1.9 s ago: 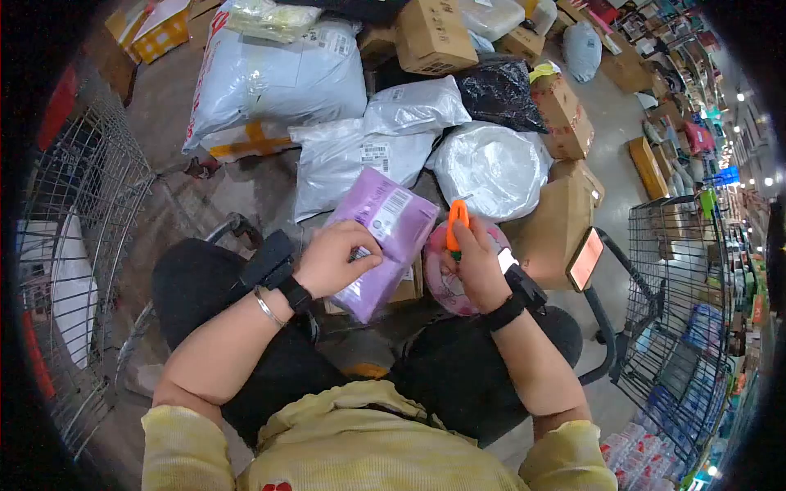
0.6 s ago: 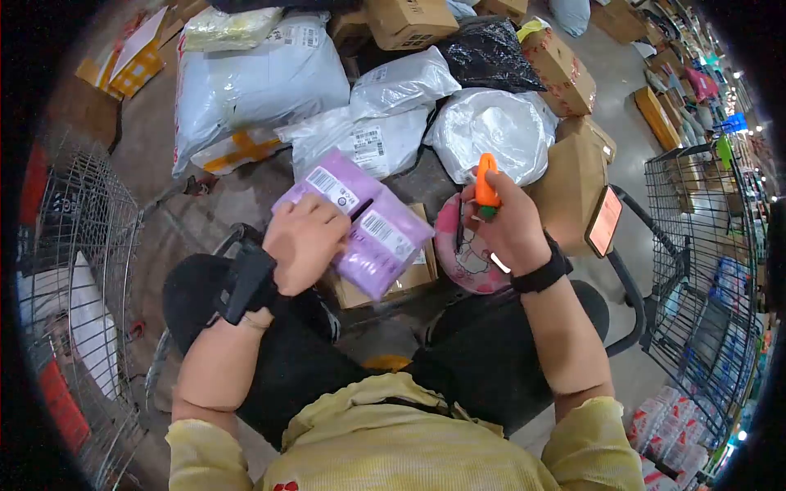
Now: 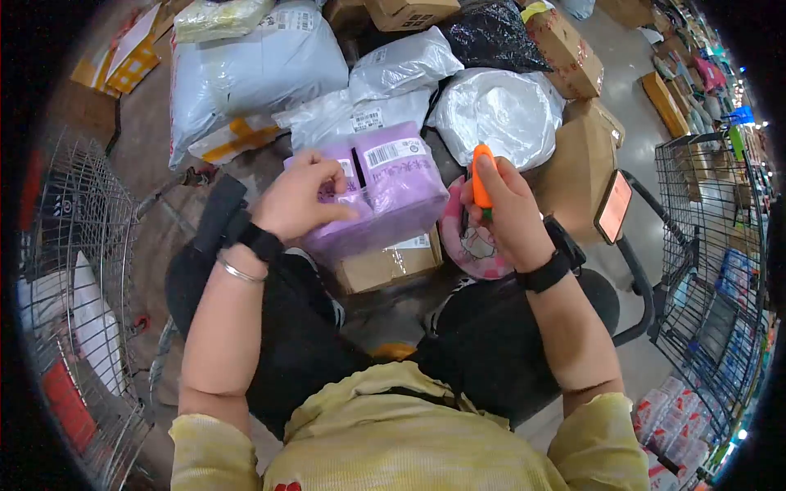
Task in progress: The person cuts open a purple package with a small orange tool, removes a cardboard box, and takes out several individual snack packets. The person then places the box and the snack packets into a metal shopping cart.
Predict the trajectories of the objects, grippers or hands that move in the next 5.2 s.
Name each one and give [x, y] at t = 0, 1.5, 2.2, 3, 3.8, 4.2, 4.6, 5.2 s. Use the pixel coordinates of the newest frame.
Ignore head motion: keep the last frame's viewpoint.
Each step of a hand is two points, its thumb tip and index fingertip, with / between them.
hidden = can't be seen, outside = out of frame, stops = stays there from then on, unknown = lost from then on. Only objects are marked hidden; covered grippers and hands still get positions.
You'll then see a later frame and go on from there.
orange carrot-shaped cutter: [483, 180] [399, 238] [428, 186] [405, 235] [458, 186] [388, 219] [378, 220] [369, 226]
purple snack box: [334, 206] [329, 202] [330, 208] [327, 204] [329, 225] [341, 247] stops
purple snack box: [400, 184] [402, 181] [392, 178] [396, 175] [389, 174] [382, 179] stops
left hand: [344, 210]/[333, 191] [370, 238]/[357, 217] [380, 243]/[368, 227] [374, 223]/[361, 221] [365, 204]/[351, 195] [337, 201]/[324, 198] [336, 203]/[325, 204] [334, 197]/[319, 200]
right hand: [481, 156]/[469, 174] [390, 225]/[388, 238] [428, 161]/[417, 183] [400, 217]/[394, 236] [458, 149]/[440, 182] [374, 222]/[392, 215] [365, 222]/[386, 218] [364, 227]/[378, 226]

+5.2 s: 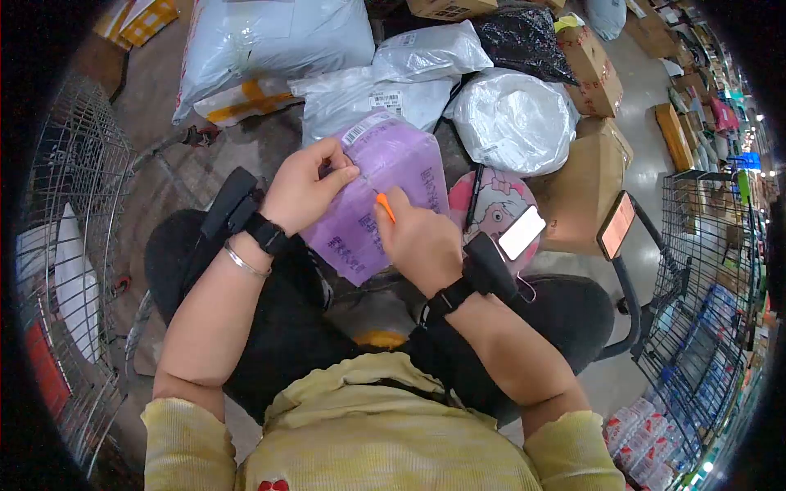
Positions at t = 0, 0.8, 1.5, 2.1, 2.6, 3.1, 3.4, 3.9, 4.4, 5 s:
orange carrot-shaped cutter: [386, 207] [404, 238] [412, 198] [377, 197] [388, 202] [376, 201] [400, 176] [387, 210] [393, 211] [397, 228]
purple snack box: [400, 162] [405, 175] [400, 164] [394, 162] [395, 163] [392, 163] [384, 157] [394, 165] stops
left hand: [353, 172]/[337, 172] [361, 182]/[335, 174] [364, 204]/[357, 178] [358, 204]/[365, 172] [357, 205]/[364, 171] [356, 203]/[363, 169] [358, 206]/[364, 170] [364, 213]/[373, 180] [361, 208]/[369, 172] [360, 210]/[370, 171]
right hand: [380, 208]/[394, 209] [393, 240]/[409, 239] [398, 196]/[409, 196] [369, 201]/[386, 201] [377, 202]/[395, 203] [367, 200]/[384, 201] [379, 175]/[394, 174] [380, 215]/[402, 215] [379, 211]/[398, 209] [391, 202]/[387, 231]

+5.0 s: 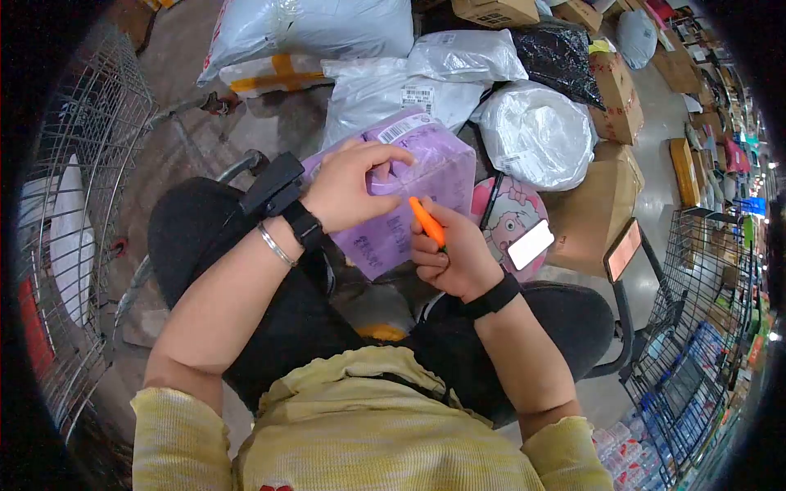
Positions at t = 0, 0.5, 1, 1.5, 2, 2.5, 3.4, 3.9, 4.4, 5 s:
orange carrot-shaped cutter: [427, 223] [429, 218] [568, 151] [420, 196] [406, 194] [409, 211] [418, 195] [421, 197] [456, 173] [455, 194]
purple snack box: [366, 220] [364, 217] [368, 221] [369, 225] [366, 225] [368, 225] [372, 223] [352, 190] [369, 217] [372, 223]
purple snack box: [431, 158] [433, 162] [428, 171] [430, 163] [427, 161] [429, 165] [431, 165] [381, 137] [405, 165] [424, 179]
left hand: [391, 201]/[408, 163] [398, 206]/[388, 160] [402, 207]/[389, 181] [390, 169]/[382, 156] [390, 160]/[383, 155] [390, 156]/[381, 150] [376, 179]/[366, 169] [347, 169]/[342, 155] [375, 197]/[368, 193] [381, 209]/[377, 201]
right hand: [425, 197]/[418, 226] [423, 196]/[421, 214] [569, 131]/[567, 158] [411, 197]/[426, 197] [399, 196]/[418, 202] [404, 214]/[420, 214] [410, 199]/[422, 192] [413, 199]/[423, 196] [443, 177]/[449, 166] [455, 189]/[464, 186]

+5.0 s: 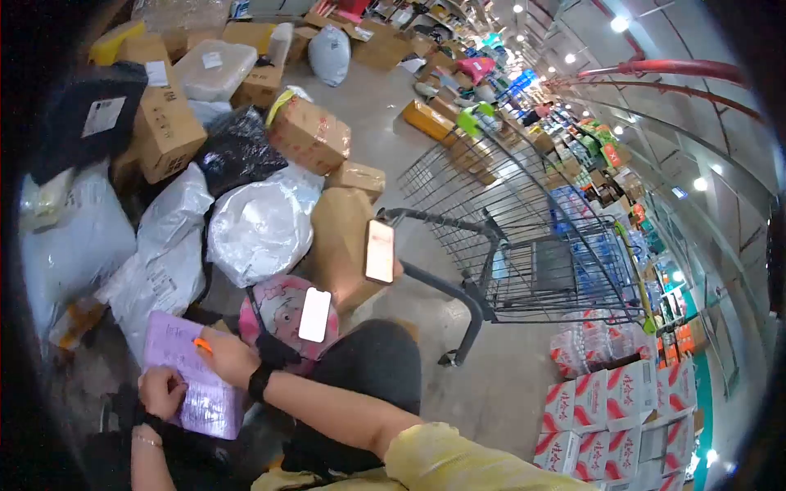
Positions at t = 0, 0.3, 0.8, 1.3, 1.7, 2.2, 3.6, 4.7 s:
orange carrot-shaped cutter: [204, 346] [206, 366] [198, 377] [190, 379] [206, 385] [244, 360] [219, 325] [194, 375]
purple snack box: [187, 401] [193, 404] [195, 406] [197, 408] stops
purple snack box: [190, 346] [188, 347] [184, 345] [182, 347] [185, 347] [192, 353] [206, 357] [197, 351]
left hand: [184, 387]/[177, 384] [183, 389]/[179, 383] [186, 388]/[180, 384] [191, 388]/[182, 387] [191, 385]/[183, 384] [205, 402]/[194, 394] [201, 387]/[173, 387] [176, 369]/[174, 367]
right hand: [200, 344]/[207, 335] [199, 371]/[206, 359] [192, 382]/[196, 370] [190, 383]/[195, 374] [208, 388]/[212, 382] [239, 364]/[234, 349] [210, 328]/[214, 323] [186, 379]/[192, 368]

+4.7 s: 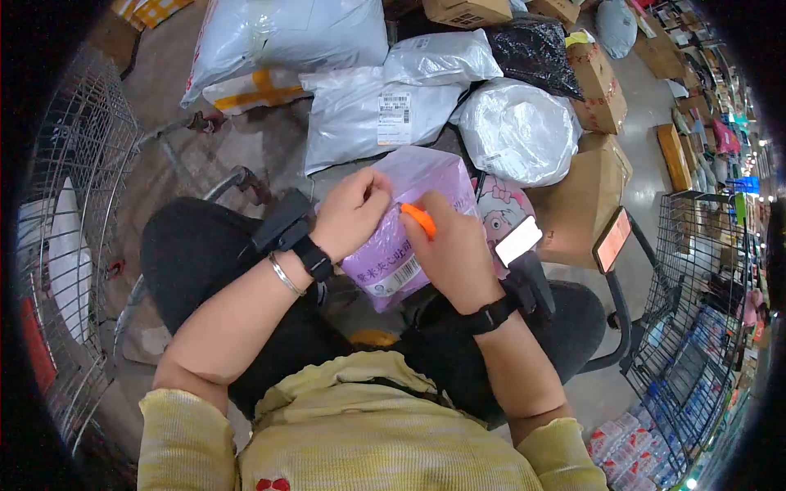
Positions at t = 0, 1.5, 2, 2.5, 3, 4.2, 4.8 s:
orange carrot-shaped cutter: [419, 218] [464, 179] [520, 174] [467, 226] [413, 203] [420, 220] [429, 217]
purple snack box: [378, 255] [378, 252] [373, 217] [342, 198] [350, 206] [353, 209] [346, 213]
purple snack box: [434, 196] [429, 201] [446, 189] [407, 196] [408, 192] [417, 209] [413, 212]
left hand: [393, 197]/[385, 192] [397, 226]/[366, 208] [366, 206]/[321, 198] [362, 281]/[348, 264] [355, 167]/[335, 156] [334, 137]/[324, 142] [318, 184]/[308, 187]
right hand: [406, 217]/[420, 210] [444, 177]/[453, 171] [501, 159]/[501, 173] [450, 234]/[462, 233] [403, 208]/[419, 203] [415, 222]/[428, 223] [423, 224]/[434, 225]

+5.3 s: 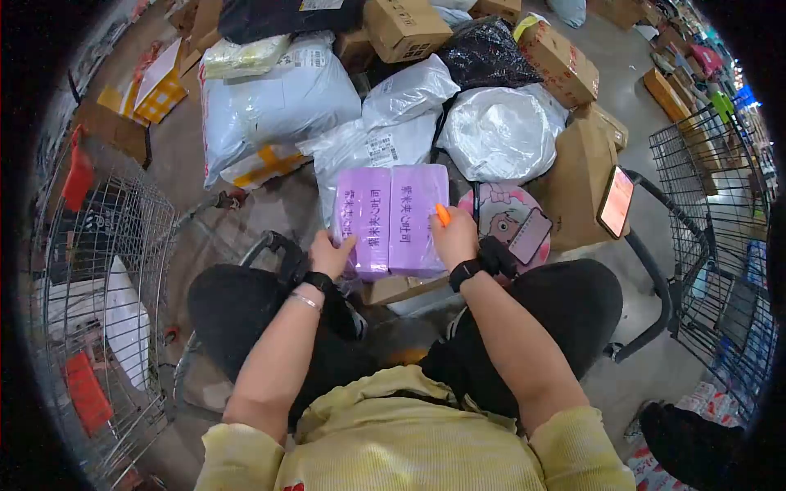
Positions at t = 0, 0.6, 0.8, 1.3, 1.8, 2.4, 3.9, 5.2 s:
orange carrot-shaped cutter: [442, 215] [436, 217] [436, 221] [433, 220] [428, 224] [480, 196] [469, 222] [472, 197]
purple snack box: [362, 221] [359, 220] [360, 236] [359, 228] [340, 214] [382, 207] [388, 202] [384, 191]
purple snack box: [418, 218] [416, 216] [419, 224] [416, 223] [420, 225] [401, 258] stops
left hand: [350, 236]/[330, 236] [317, 240]/[314, 244] [317, 246]/[311, 245] [385, 232]/[356, 198] [313, 204]/[296, 179] [346, 258]/[360, 171] [363, 250]/[380, 173] [386, 236]/[360, 150]
right hand: [432, 217]/[440, 218] [429, 221]/[439, 223] [429, 227]/[442, 229] [426, 229]/[438, 229] [427, 230]/[437, 228] [479, 185]/[470, 186] [451, 224]/[466, 222] [460, 190]/[467, 196]

